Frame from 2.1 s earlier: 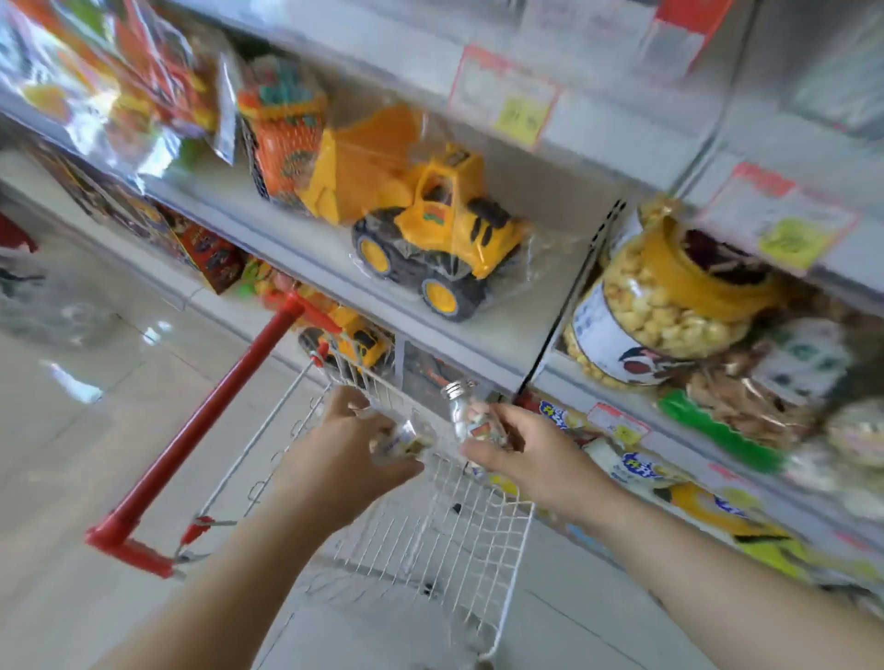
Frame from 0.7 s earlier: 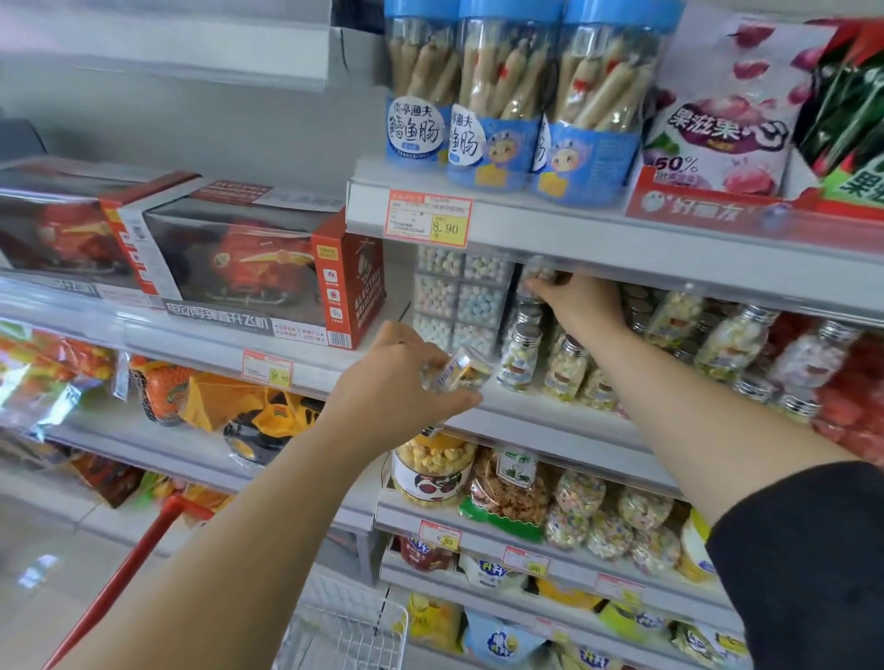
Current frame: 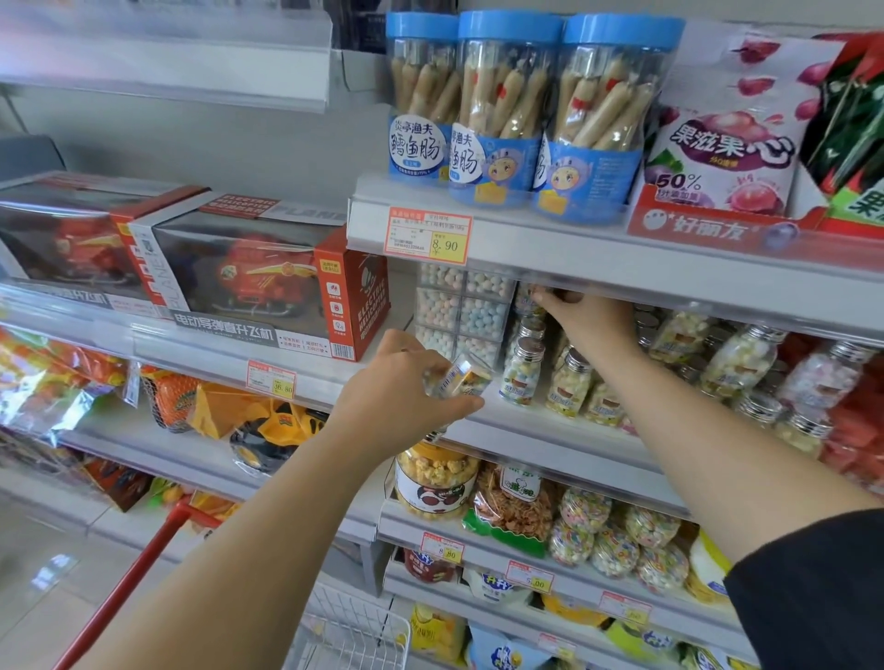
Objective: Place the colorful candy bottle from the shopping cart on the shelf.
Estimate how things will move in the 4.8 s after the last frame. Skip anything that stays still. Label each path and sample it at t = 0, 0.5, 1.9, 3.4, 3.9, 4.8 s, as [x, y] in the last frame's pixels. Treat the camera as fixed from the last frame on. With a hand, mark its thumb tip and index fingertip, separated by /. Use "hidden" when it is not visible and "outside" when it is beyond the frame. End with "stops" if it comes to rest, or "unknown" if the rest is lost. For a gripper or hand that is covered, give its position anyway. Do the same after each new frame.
pastel candy bottle with silver cap: [466, 378] [504, 404] [537, 304] [543, 304] stops
pastel candy bottle with silver cap: [437, 388] [467, 395] [459, 383] [523, 317] [521, 325] [520, 353]
left hand: [485, 401]/[446, 365] [516, 436]/[488, 395] [454, 379]/[470, 372] [535, 311]/[520, 309] [539, 298]/[526, 292] [513, 340]/[515, 307]
right hand: [530, 291]/[555, 284] [475, 424]/[480, 383] [528, 320]/[545, 307] [534, 310]/[550, 313] [543, 297]/[555, 282] [519, 393]/[521, 366]

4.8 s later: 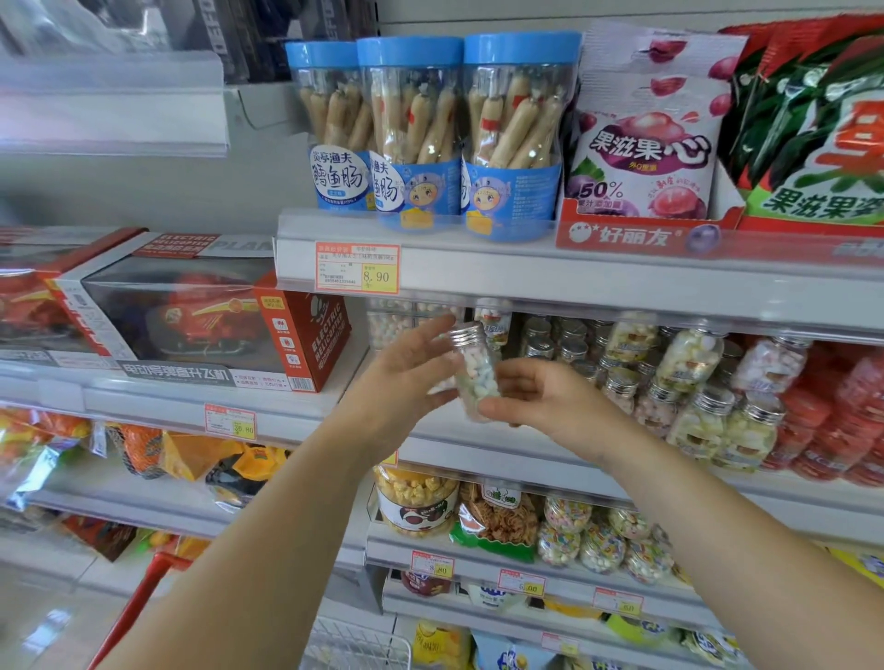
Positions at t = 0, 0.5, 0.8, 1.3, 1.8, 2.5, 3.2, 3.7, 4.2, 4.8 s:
pastel candy bottle with silver cap: [475, 370] [473, 357] [488, 328] stops
left hand: [462, 361]/[463, 325] [483, 375]/[476, 352] [482, 344]/[474, 315] [484, 351]/[472, 324] [502, 398]/[470, 376] [493, 382]/[465, 351] [492, 381]/[460, 349] [531, 402]/[541, 358] [520, 393]/[535, 354] [603, 348]/[586, 339]
right hand: [476, 413]/[477, 383] [483, 392]/[486, 357] [497, 357]/[495, 342] [493, 356]/[498, 345] [493, 355]/[498, 345] [491, 354]/[500, 346] [502, 357]/[512, 337] [585, 430]/[589, 387] [568, 424]/[572, 363] [661, 402]/[664, 367]

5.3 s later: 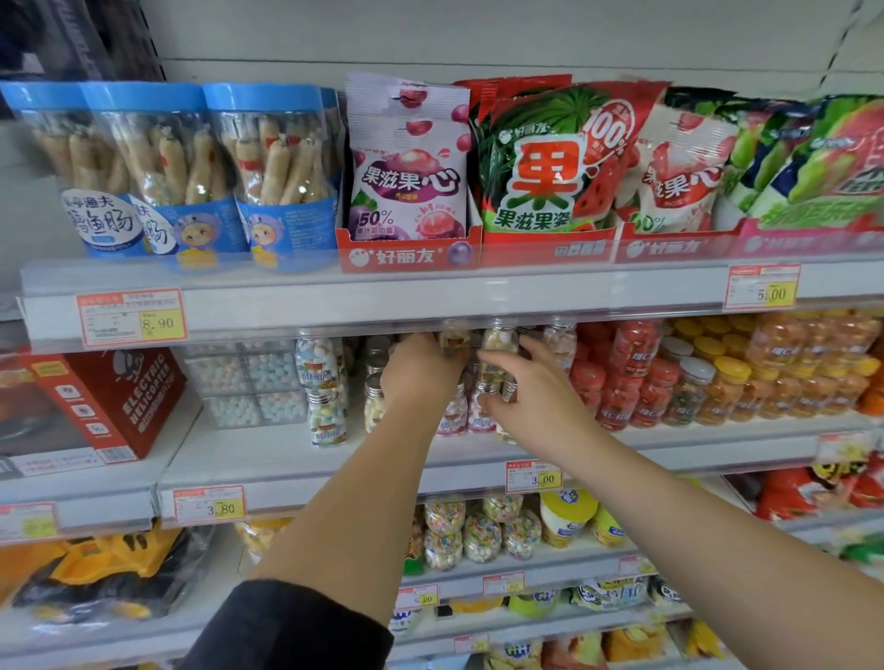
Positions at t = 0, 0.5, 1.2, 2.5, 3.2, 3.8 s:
yellow candy bottle with silver cap: [454, 338] [456, 338] [394, 368] [323, 413] [416, 367] [415, 342]
yellow candy bottle with silver cap: [499, 348] [499, 347] [478, 348] [373, 345] stops
left hand: [465, 351]/[442, 365] [464, 350]/[432, 350] [408, 386]/[369, 359] [342, 435]/[315, 416] [382, 424]/[365, 397] [407, 400]/[357, 356]
right hand: [481, 396]/[476, 350] [484, 393]/[475, 344] [475, 382]/[458, 335] [389, 369]/[354, 334] [412, 379]/[413, 367] [412, 338]/[425, 333]

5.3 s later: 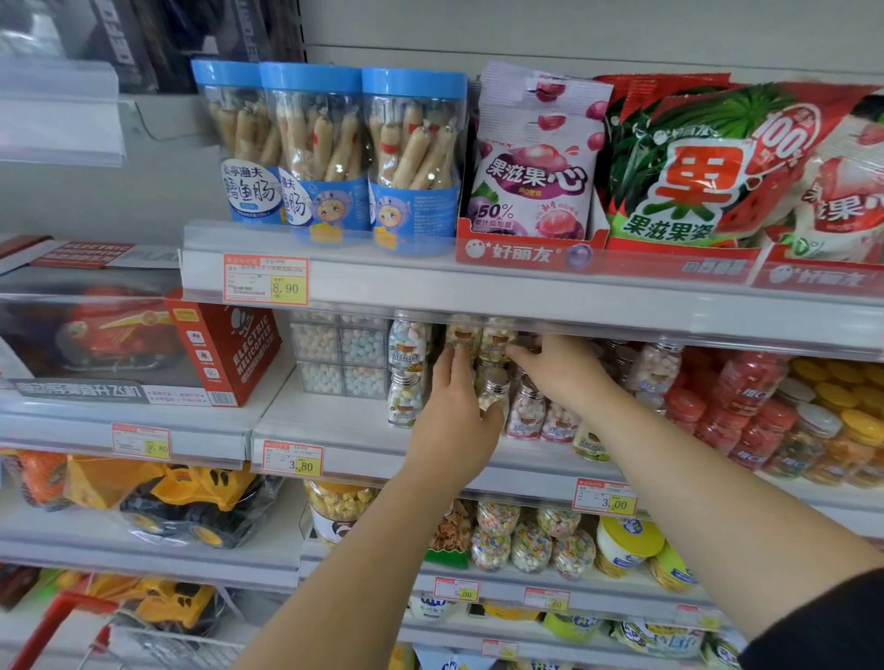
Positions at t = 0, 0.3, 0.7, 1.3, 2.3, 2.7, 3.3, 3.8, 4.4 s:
yellow candy bottle with silver cap: [591, 439] [591, 439] [591, 439] [616, 424] [383, 420] [394, 419] [450, 416] [512, 358] [504, 354]
yellow candy bottle with silver cap: [644, 425] [644, 425] [644, 425] [646, 427] [465, 349] stops
left hand: [500, 399]/[458, 344] [543, 418]/[545, 377] [604, 419]/[597, 371] [604, 434]/[605, 386] [412, 431]/[382, 395] [419, 431]/[389, 389] [466, 433]/[447, 382] [434, 407]/[435, 383] [448, 446]/[445, 415]
right hand: [507, 349]/[522, 333] [585, 406]/[571, 373] [638, 437]/[665, 407] [617, 451]/[640, 425] [458, 359]/[483, 337] [456, 358]/[479, 336] [443, 456]/[448, 413] [501, 380]/[517, 352] [494, 375]/[512, 349]

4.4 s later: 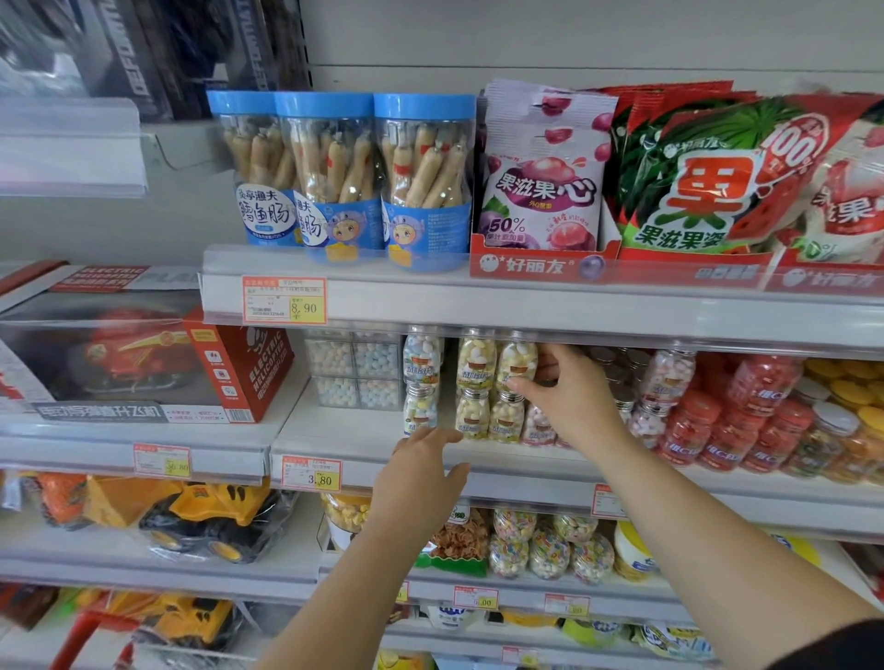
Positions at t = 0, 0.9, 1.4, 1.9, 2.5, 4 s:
left hand: [465, 456]/[460, 425] [389, 544]/[398, 516] outside outside outside outside
right hand: [507, 384]/[523, 357] [415, 527]/[414, 519] outside outside outside outside

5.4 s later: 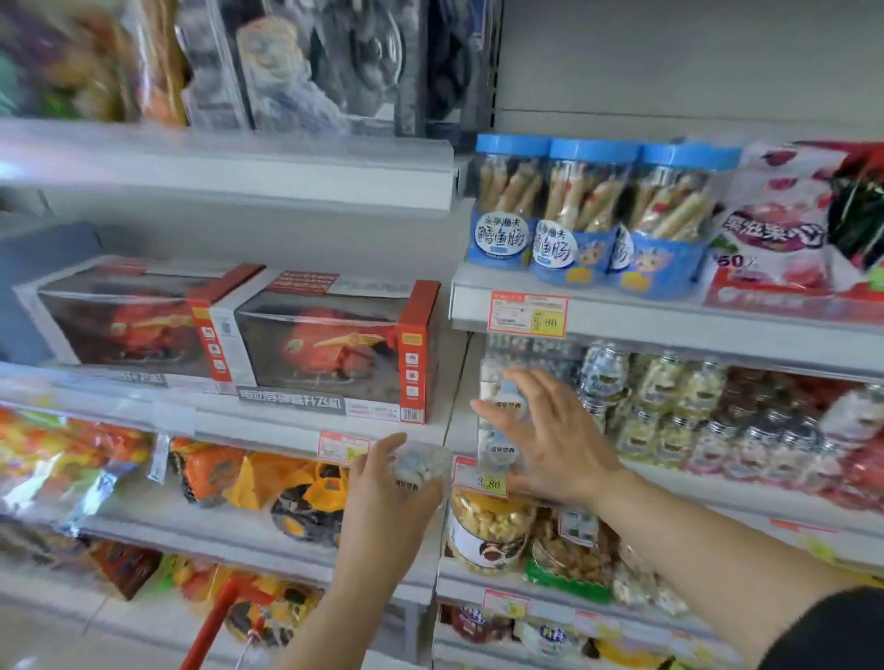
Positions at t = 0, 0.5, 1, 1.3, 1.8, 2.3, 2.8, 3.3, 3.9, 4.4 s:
pair of clear candy boxes with blue labels: [503, 419] [496, 401] [496, 391] [497, 391] [496, 392] [502, 398] [495, 391] [496, 402] [497, 417] [497, 417]
clear candy box with blue label: [416, 466] [423, 437] [436, 433] [426, 439] [410, 443] [397, 447] [412, 432] [490, 403] [511, 364] [509, 371]
left hand: [437, 479]/[405, 434] [439, 447]/[414, 406] [453, 442]/[435, 405] [439, 450]/[421, 407] [421, 457]/[405, 408] [402, 459]/[391, 410] [421, 445]/[407, 399] [484, 419]/[488, 383] [488, 396]/[500, 344] [494, 413]/[502, 363]
right hand: [489, 467]/[484, 398] [497, 461]/[476, 382] [464, 404]/[490, 359] [465, 421]/[485, 365] [475, 417]/[497, 364] [475, 431]/[494, 384] [469, 421]/[513, 356] [476, 432]/[523, 380] [498, 369]/[527, 341] [516, 392]/[512, 378]

